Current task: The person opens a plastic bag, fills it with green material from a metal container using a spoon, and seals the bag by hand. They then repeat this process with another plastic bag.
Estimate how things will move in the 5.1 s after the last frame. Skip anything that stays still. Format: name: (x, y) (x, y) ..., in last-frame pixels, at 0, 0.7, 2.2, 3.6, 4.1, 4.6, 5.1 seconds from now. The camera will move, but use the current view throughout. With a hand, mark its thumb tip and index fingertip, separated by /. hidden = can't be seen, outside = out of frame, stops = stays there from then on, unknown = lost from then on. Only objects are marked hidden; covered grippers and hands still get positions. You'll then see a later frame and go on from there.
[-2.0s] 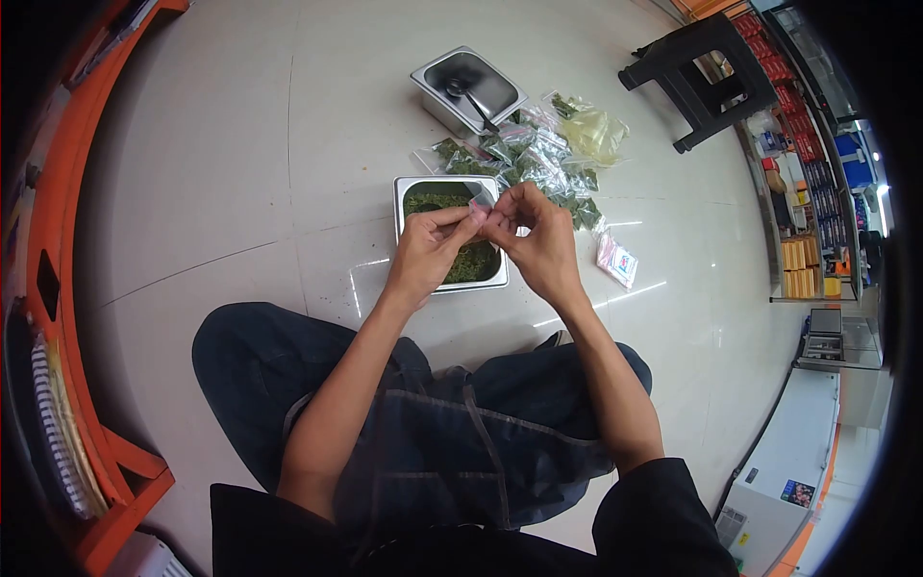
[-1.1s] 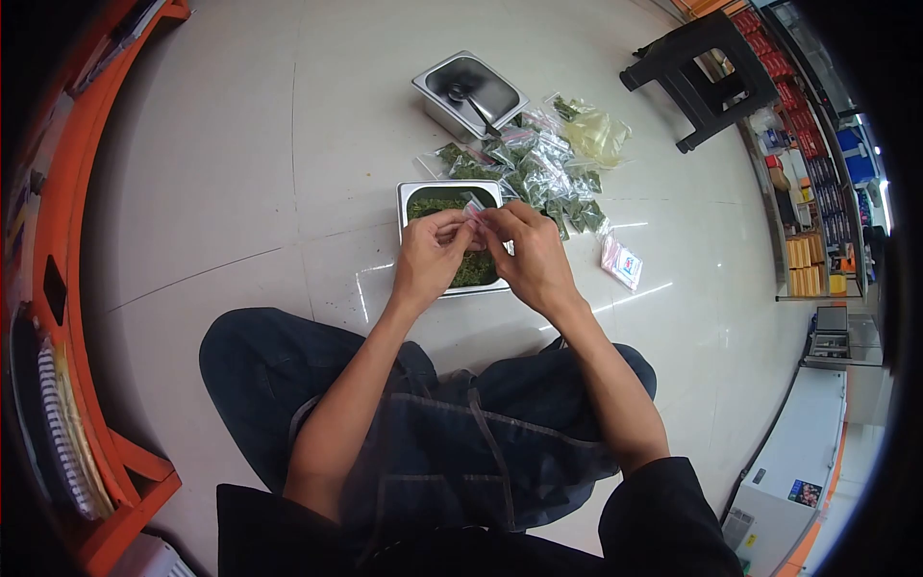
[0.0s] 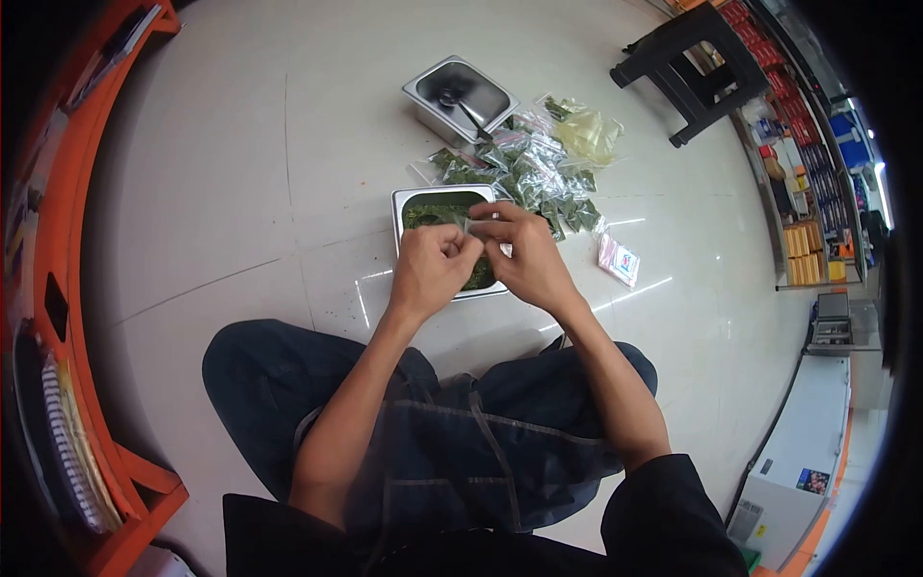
small clear zip bag: (470, 231) (469, 260) (470, 270) (387, 220) (388, 217) (397, 215) (399, 214)
black long-handled spoon: hidden (524, 229) (524, 229) (460, 225) (480, 232) (465, 240) (478, 236)
left hand: (469, 238)/(460, 257) (467, 264)/(476, 237) (469, 258)/(476, 236) (423, 209)/(411, 221) (424, 208)/(411, 218) (433, 209)/(421, 220) (436, 208)/(421, 217)
right hand: (489, 244)/(475, 229) (463, 273)/(459, 269) (462, 278)/(451, 266) (488, 235)/(487, 232) (512, 240)/(514, 245) (484, 264)/(492, 264) (493, 245)/(491, 241)

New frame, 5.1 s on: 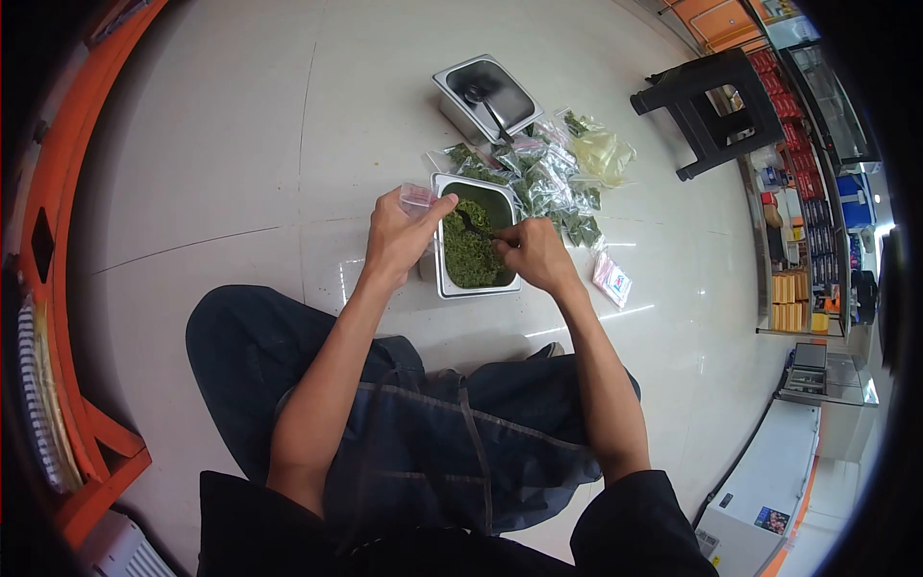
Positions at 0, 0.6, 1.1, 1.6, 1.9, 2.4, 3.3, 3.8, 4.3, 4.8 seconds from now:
small clear zip bag: (415, 199) (409, 198) (398, 199) (398, 198) (397, 198) (411, 204) (460, 223) (450, 211) (428, 200) (473, 208)
black long-handled spoon: (486, 234) (485, 224) (497, 219) (501, 221) (503, 219) (506, 207) (509, 221) (517, 207) (510, 223) hidden
left hand: (454, 199)/(436, 205) (447, 198)/(429, 207) (433, 194)/(418, 204) (429, 194)/(414, 205) (430, 194)/(414, 208) (435, 204)/(416, 213) (447, 234)/(451, 208) (471, 220)/(454, 204) (474, 204)/(445, 194) (492, 216)/(481, 189)
right hand: (501, 245)/(498, 241) (501, 231)/(494, 222) (520, 226)/(516, 218) (519, 231)/(513, 225) (520, 232)/(513, 225) (524, 222)/(520, 217) (531, 226)/(529, 217) (538, 227)/(532, 214) (527, 229)/(524, 222) (496, 210)/(496, 205)

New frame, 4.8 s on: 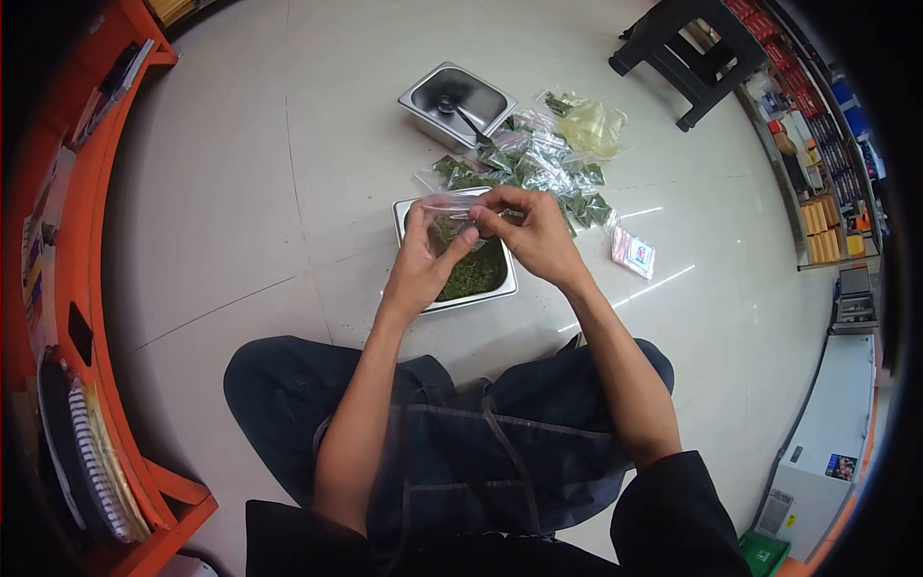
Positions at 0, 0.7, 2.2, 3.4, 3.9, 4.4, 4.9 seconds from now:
small clear zip bag: (451, 224) (463, 229) (467, 245) (458, 240) (457, 248) (465, 231) (465, 240)
left hand: (470, 227)/(456, 202) (440, 214)/(444, 206) (466, 238)/(461, 229) (461, 233)/(457, 227) (464, 236)/(462, 229) (459, 230)/(463, 218) (442, 219)/(455, 218)
right hand: (474, 220)/(476, 213) (493, 217)/(495, 219) (483, 234)/(487, 225) (479, 227)/(482, 223) (477, 235)/(481, 229) (487, 219)/(491, 219) (492, 221)/(488, 221)

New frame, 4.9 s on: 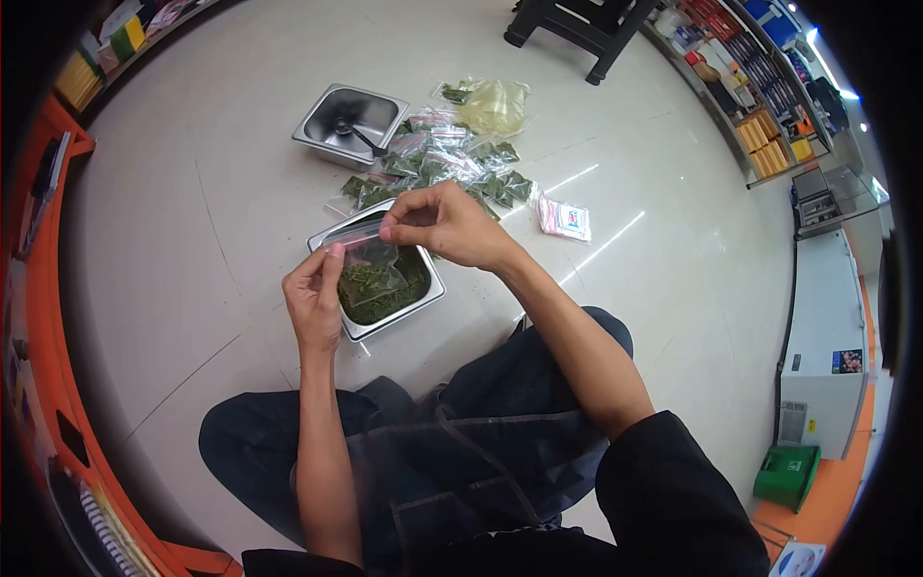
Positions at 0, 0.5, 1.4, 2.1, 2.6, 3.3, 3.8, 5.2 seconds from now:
small clear zip bag: hidden hidden hidden hidden hidden hidden (554, 224) (360, 255)
pink and white packet of zip bags: (565, 219) (565, 219) (565, 219) (555, 225) (559, 218) (563, 223) (564, 228) (544, 222)
left hand: (340, 248)/(354, 243) (342, 247)/(354, 241) (311, 240)/(303, 209) (287, 241)/(313, 227) (280, 240)/(312, 229) (282, 239)/(317, 231) (284, 239)/(319, 232) (363, 253)/(359, 244)
right hand: (387, 236)/(385, 236) (391, 237)/(390, 238) (493, 140)/(493, 135) (547, 208)/(548, 201) (544, 218)/(549, 205) (553, 209)/(559, 204) (553, 203)/(560, 196) (390, 215)/(386, 194)

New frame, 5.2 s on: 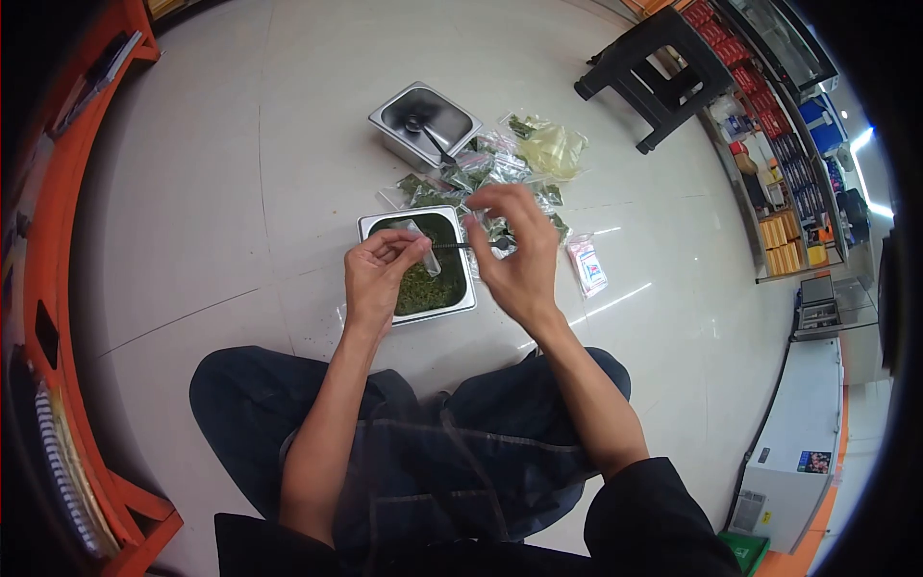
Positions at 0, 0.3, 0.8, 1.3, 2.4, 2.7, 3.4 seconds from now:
small clear zip bag: (420, 247) (410, 237) (406, 235) (421, 245) (435, 265) (433, 269) (423, 261)
left hand: (424, 246)/(422, 237) (421, 247)/(415, 237) (421, 241)/(413, 239) (433, 247)/(437, 252) (432, 279)/(436, 235) (426, 275)/(432, 254) (422, 266)/(418, 254)
right hand: (471, 219)/(476, 199) (427, 264)/(422, 237) (430, 261)/(425, 244) (444, 248)/(444, 245) (425, 277)/(426, 261) (419, 278)/(420, 283) (430, 270)/(425, 258)

